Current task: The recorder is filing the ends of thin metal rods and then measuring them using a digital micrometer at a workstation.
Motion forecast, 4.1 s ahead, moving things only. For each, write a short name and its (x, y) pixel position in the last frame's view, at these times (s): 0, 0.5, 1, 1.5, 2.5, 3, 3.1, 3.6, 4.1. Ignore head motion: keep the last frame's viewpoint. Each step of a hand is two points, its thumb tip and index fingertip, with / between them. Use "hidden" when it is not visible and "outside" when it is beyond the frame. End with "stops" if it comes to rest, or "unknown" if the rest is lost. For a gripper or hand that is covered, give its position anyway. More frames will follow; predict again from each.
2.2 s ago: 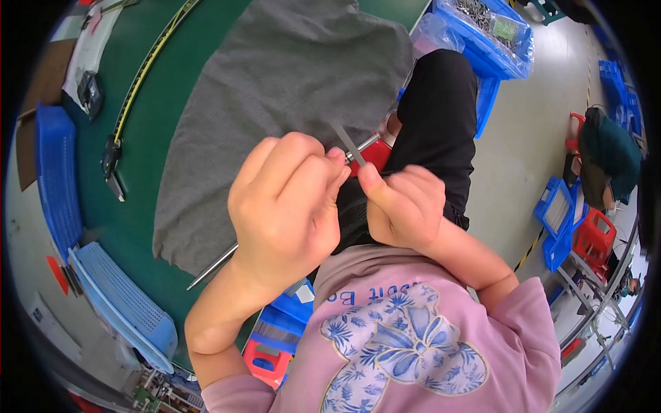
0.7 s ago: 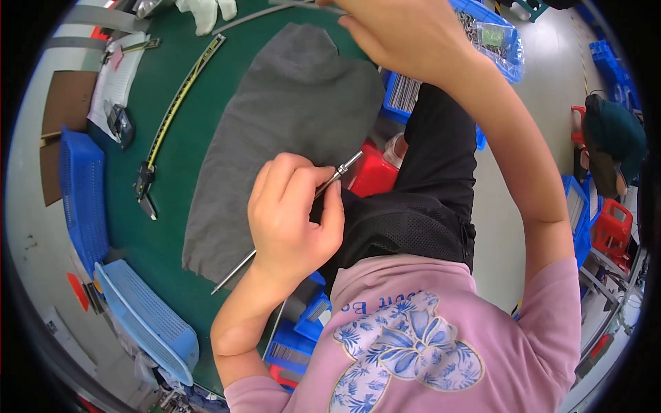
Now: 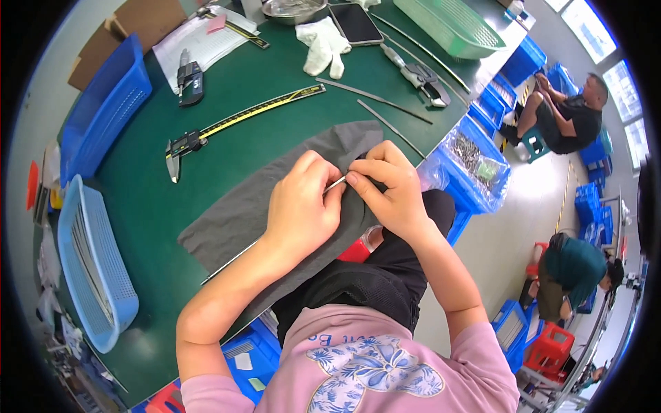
thin steel rod with collar: (258, 242) (266, 222) (265, 221) (222, 207) (246, 236) (277, 252) stops
gray digital micrometer: (418, 77) (418, 77) (418, 77) (419, 77) (466, 101) (482, 243) (476, 243) (449, 235) (448, 236)
gray cloth: (271, 212) (269, 216) (270, 203) (313, 194) stops
left hand: (339, 185)/(333, 181) (342, 187)/(338, 182) (340, 187)/(337, 185) (309, 149)/(300, 143) (364, 244)/(345, 266) (370, 269)/(358, 289) (370, 271)/(360, 289) (365, 283)/(362, 292) (366, 287)/(357, 294)
right hand: (351, 178)/(351, 167) (354, 174)/(361, 171) (347, 166)/(358, 167) (436, 96)/(441, 90) (475, 77)/(448, 82) (498, 208)/(433, 225) (494, 189)/(427, 227) (461, 165)/(400, 223) (463, 168)/(398, 229)

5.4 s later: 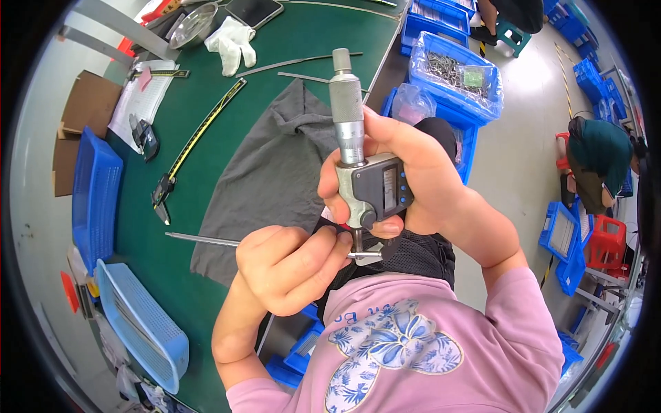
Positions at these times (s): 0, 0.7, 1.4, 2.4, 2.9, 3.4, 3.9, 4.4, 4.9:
thin steel rod with collar: (240, 244) (242, 243) (241, 242) (242, 243) (240, 244) (245, 245) (244, 243) (247, 256) (254, 243)
gray digital micrometer: (362, 180) (360, 179) (362, 181) (375, 177) (375, 180) (373, 184) (375, 178) (365, 60) (340, 19)
left hand: (336, 249)/(343, 237) (336, 248)/(341, 239) (335, 253)/(344, 239) (336, 253)/(343, 243) (333, 255)/(340, 245) (337, 255)/(344, 246) (334, 255)/(338, 248) (325, 229)/(326, 218) (325, 217)/(323, 208)
right hand: (366, 97)/(323, 187) (358, 102)/(316, 195) (364, 95)/(317, 190) (363, 107)/(322, 191) (357, 109)/(314, 200) (366, 111)/(319, 197) (360, 109)/(313, 203) (346, 47)/(344, 56) (319, 15)/(335, 17)

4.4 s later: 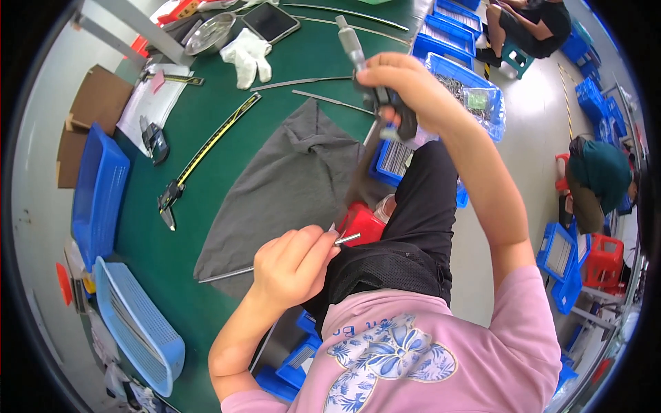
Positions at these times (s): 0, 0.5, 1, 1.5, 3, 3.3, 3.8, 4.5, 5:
thin steel rod with collar: (253, 268) (260, 256) stops
small flat metal file: (335, 101) (335, 101) (335, 101) (341, 98) (345, 205) (342, 210) (342, 209) (338, 206) (337, 204)
gray digital micrometer: (376, 88) (351, 42) (347, 40) (344, 49) stops
left hand: (329, 246)/(330, 235) (329, 235)/(328, 226) (333, 232)/(331, 219) (331, 230)/(330, 218) (330, 228)/(329, 214) (327, 231)/(327, 213) (330, 225)/(328, 215) (329, 219)/(327, 220) unknown
right hand: (357, 72)/(354, 80) (331, 36)/(346, 38) (333, 30)/(344, 26) (370, 112)/(376, 106) (375, 235)/(369, 230) (366, 243)/(361, 235) (360, 242)/(359, 233) (358, 240)/(356, 230) (361, 239)/(358, 225)

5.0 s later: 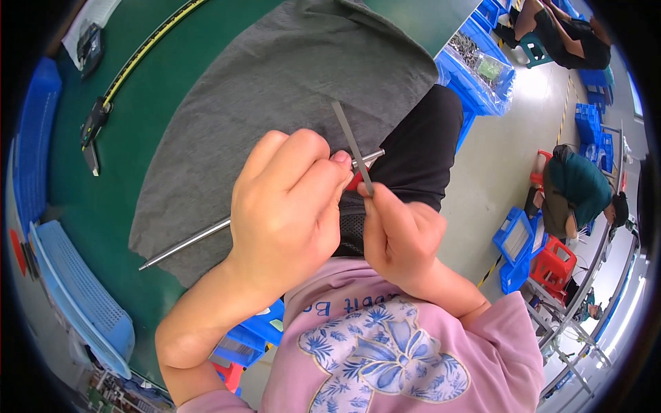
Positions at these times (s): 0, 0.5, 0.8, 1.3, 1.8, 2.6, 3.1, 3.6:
thin steel rod with collar: (229, 220) (230, 224) (228, 227) (229, 229) (229, 227) (208, 200) (207, 183) (158, 195)
small flat metal file: (354, 149) (353, 146) (348, 134) (351, 139) (457, 67) outside stops
gray cloth: (274, 119) (274, 119) (274, 119) (274, 119) (274, 119) (228, 173) (238, 173) (216, 147)
right hand: (368, 199)/(371, 181) (368, 200)/(370, 176) (368, 200)/(368, 173) (375, 201)/(372, 170) (443, 124)/(449, 114) (346, 70)/(354, 54) (322, 42)/(339, 46) outside

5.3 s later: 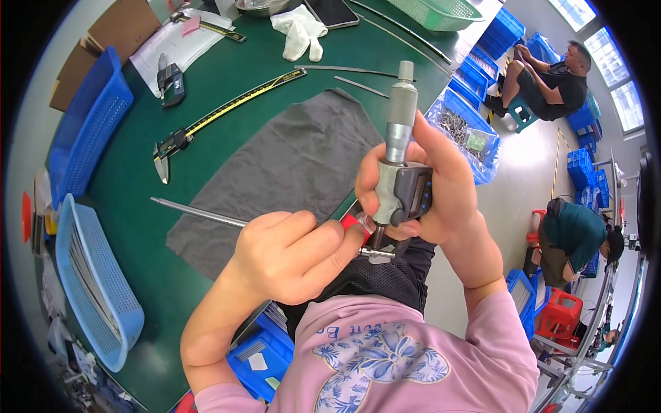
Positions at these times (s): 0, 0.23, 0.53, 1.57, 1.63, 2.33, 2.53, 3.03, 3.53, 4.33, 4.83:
thin steel rod with collar: (246, 224) (249, 224) (248, 224) (243, 223) (245, 222) (245, 226) (247, 223) (247, 224) (247, 225) (243, 231) (246, 238)
gray digital micrometer: (398, 181) (396, 181) (397, 183) (429, 181) (429, 181) (425, 178) (433, 175) (434, 179) (441, 179) (420, 178) (442, 193)
left hand: (332, 247)/(350, 230) (330, 250)/(352, 229) (331, 253)/(355, 230) (332, 248)/(344, 231) (333, 248)/(346, 232) (335, 256)/(351, 237) (333, 255)/(347, 239) (331, 255)/(343, 240) (330, 258)/(343, 241) (333, 255)/(344, 243) (346, 267)/(352, 249)
right hand: (422, 104)/(365, 174) (417, 107)/(363, 174) (421, 109)/(361, 182) (391, 116)/(337, 188) (392, 117)/(339, 191) (401, 116)/(339, 188) (395, 118)/(337, 189) (397, 114)/(334, 184) (393, 117)/(334, 195) (414, 113)/(356, 180) (447, 120)/(378, 191)

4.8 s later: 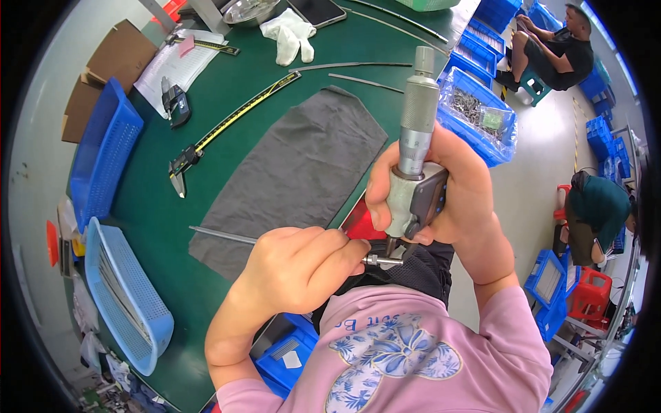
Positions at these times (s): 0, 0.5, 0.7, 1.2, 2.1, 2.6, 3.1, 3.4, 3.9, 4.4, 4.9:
thin steel rod with collar: (255, 242) (266, 244) (267, 243) (267, 240) (264, 239) (264, 240) (248, 220) (91, 142) (142, 112) hidden hidden
gray digital micrometer: (413, 186) (393, 197) (389, 198) (385, 197) (379, 199) (371, 201) (411, 150) (468, 141) (503, 171) (403, 39) (401, 20)
left hand: (355, 263)/(357, 245) (360, 276)/(365, 260) (361, 275)/(367, 260) (357, 274)/(361, 262) (353, 271)/(357, 261) (346, 273)/(349, 265) (342, 238)/(341, 225) (131, 90)/(132, 78) (139, 120)/(138, 118) (86, 204)/(86, 211) (143, 294)/(145, 304)
right hand: (434, 104)/(369, 187) (405, 117)/(352, 192) (393, 116)/(349, 212) (395, 113)/(352, 208) (383, 123)/(341, 206) (370, 126)/(334, 220) (429, 95)/(387, 146) (485, 108)/(456, 123) (524, 146)/(494, 146) (395, 27)/(405, 42) (390, 3)/(403, 18)

